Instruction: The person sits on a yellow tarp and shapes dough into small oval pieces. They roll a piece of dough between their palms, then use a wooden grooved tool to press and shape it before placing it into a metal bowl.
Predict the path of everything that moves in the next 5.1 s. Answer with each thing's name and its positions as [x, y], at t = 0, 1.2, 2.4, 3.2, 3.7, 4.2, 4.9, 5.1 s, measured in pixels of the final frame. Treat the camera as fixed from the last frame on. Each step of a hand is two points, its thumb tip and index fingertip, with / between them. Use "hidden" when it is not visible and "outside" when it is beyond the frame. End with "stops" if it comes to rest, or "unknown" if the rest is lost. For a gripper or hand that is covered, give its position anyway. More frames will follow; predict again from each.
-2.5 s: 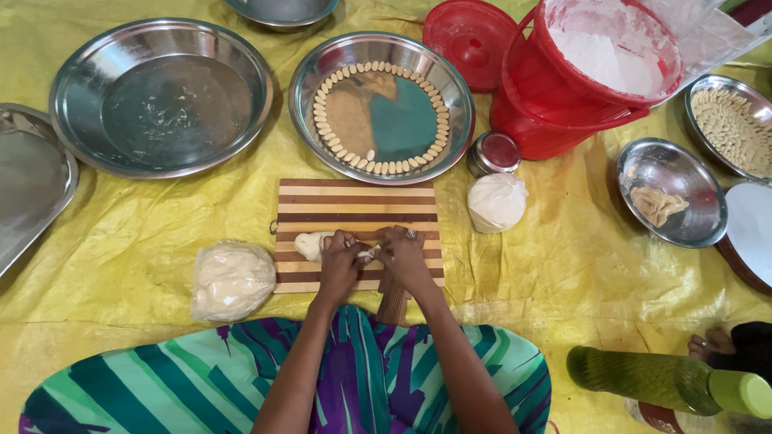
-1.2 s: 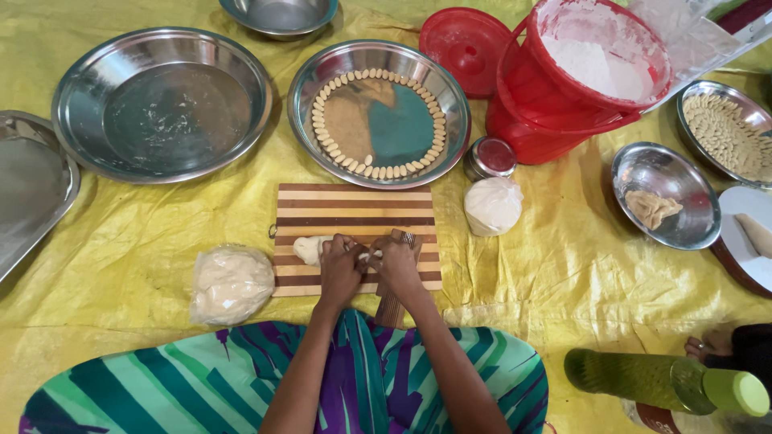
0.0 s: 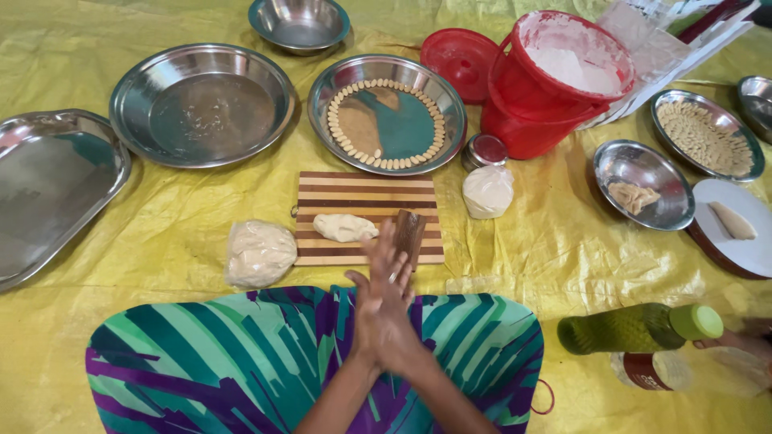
small oval dough piece: hidden hidden [380, 263] [379, 268] [375, 258] [357, 255] [363, 264] [409, 248]
left hand: [352, 270]/[379, 241] [335, 264]/[358, 243] [355, 251]/[361, 256] [378, 268]/[381, 263] [367, 262]/[371, 258] [354, 260]/[355, 250] [361, 268]/[354, 257] [374, 280]/[367, 270]
right hand: [355, 314]/[358, 270] [347, 304]/[344, 268] [376, 265]/[377, 259] [383, 268]/[385, 261] [381, 254]/[382, 250] [364, 226]/[363, 221] [371, 257]/[371, 251] [409, 246]/[406, 241]

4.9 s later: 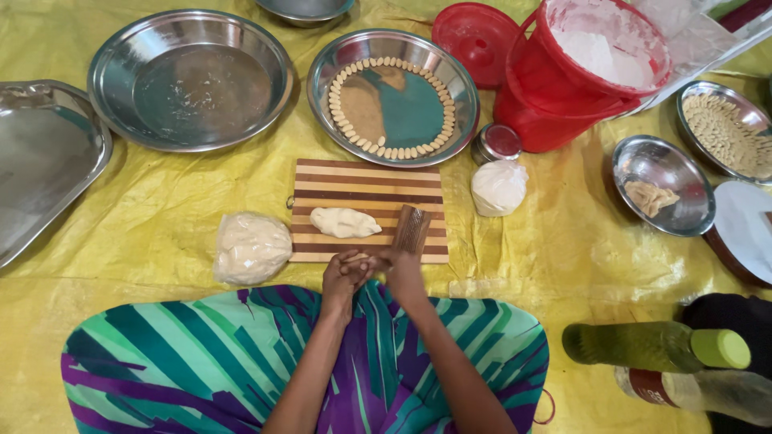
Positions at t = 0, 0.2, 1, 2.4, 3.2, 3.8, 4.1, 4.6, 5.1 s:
wooden grooved paddle: [409, 241] [409, 241] [408, 257] [413, 260] [412, 259] [410, 260] [411, 260] [411, 260] [416, 247]
small oval dough piece: [365, 264] [416, 250] [430, 251] [416, 247] [409, 250] [412, 234] [411, 234] [420, 201] [393, 145]
left hand: [363, 268]/[356, 255] [376, 280]/[369, 268] [396, 295]/[395, 289] [408, 297]/[403, 297] [406, 298]/[398, 298] [405, 297]/[397, 297] [405, 299]/[398, 298] [404, 302]/[399, 301] [400, 298]/[404, 303]
right hand: [375, 260]/[374, 252] [417, 250]/[413, 243] [437, 247]/[429, 245] [414, 250]/[418, 244] [418, 235]/[416, 230] [419, 222]/[420, 219] [413, 238]/[420, 232] [423, 200]/[423, 196] [396, 142]/[396, 139]

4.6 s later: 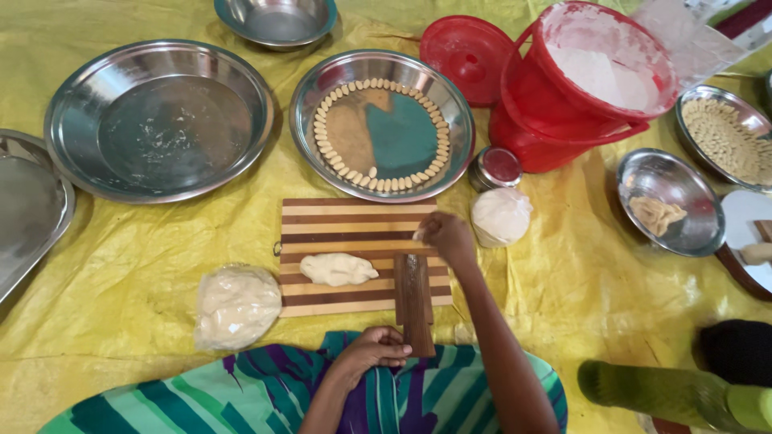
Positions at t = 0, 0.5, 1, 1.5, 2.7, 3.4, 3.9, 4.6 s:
small oval dough piece: [419, 234] [385, 170] stops
small oval dough piece: hidden hidden hidden hidden hidden [387, 289] [380, 312] [331, 377]
left hand: [409, 348]/[403, 344] [404, 340]/[408, 342] [405, 338]/[408, 340] [385, 309]/[390, 308] [371, 296]/[369, 262] [370, 296]/[370, 263] [361, 292]/[361, 269] [330, 338]/[328, 290]
right hand: [422, 233]/[422, 228] [389, 167]/[389, 164] [387, 169]/[387, 166] [397, 245]/[397, 238] [389, 287]/[387, 282] [385, 287]/[386, 280] [387, 318]/[382, 305] [354, 392]/[336, 376]

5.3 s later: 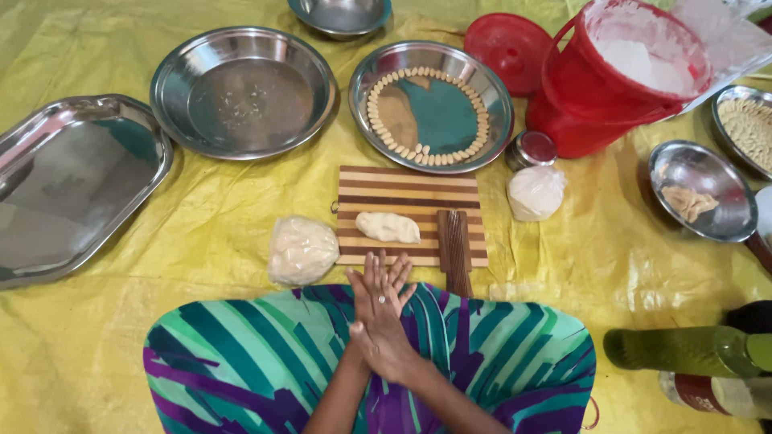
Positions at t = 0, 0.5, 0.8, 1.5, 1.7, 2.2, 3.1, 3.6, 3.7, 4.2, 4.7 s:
small oval dough piece: hidden hidden hidden hidden hidden hidden hidden [400, 242] [427, 231] [440, 220] [460, 213]
left hand: [352, 277]/[379, 245] [372, 277]/[396, 238] [405, 274]/[423, 225] [411, 103]/[430, 84] [400, 142]/[424, 131] [391, 149]/[407, 154] [389, 159]/[397, 158] [366, 233]/[354, 223] [359, 305]/[350, 292] [288, 280]/[280, 278] [406, 241]/[406, 236]
right hand: [372, 272]/[388, 249] [419, 322]/[413, 249] [485, 353]/[470, 247] [561, 211]/[504, 80] [459, 164]/[452, 117] [444, 158]/[431, 131] [452, 167]/[438, 135] [402, 232]/[393, 230] [427, 231]/[419, 226] [448, 219]/[437, 217] [464, 212]/[458, 214]

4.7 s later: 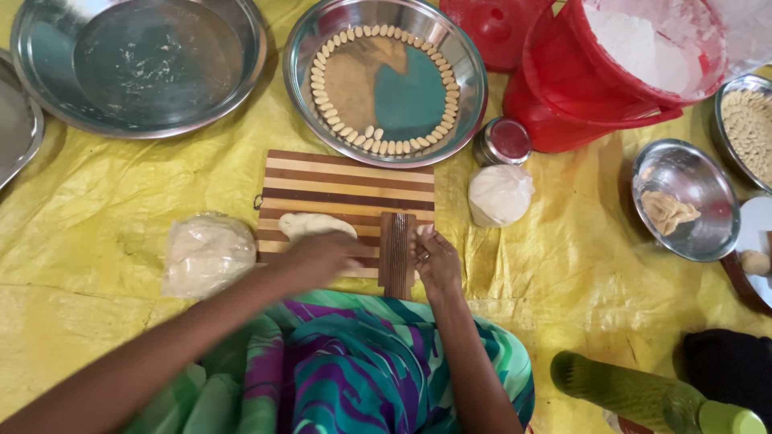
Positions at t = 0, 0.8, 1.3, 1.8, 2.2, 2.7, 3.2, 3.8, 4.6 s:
small oval dough piece: [421, 230] [429, 230] [423, 225] [407, 236] [380, 253] [350, 269] [342, 276] [327, 257] [345, 257]
left hand: [349, 269]/[351, 260] [381, 304]/[378, 322] [390, 301]/[381, 306] [376, 292]/[373, 299] [365, 298]/[368, 297] [345, 271]/[348, 265] [336, 276]/[339, 272] [316, 254]/[325, 253] [335, 263]/[332, 252]
right hand: [425, 231]/[419, 231] [434, 237]/[433, 223] [430, 228]/[425, 220] [405, 237]/[405, 230] [381, 256]/[380, 246] [352, 273]/[349, 263] [346, 274]/[344, 272] [355, 246]/[352, 239] [347, 258]/[346, 246]

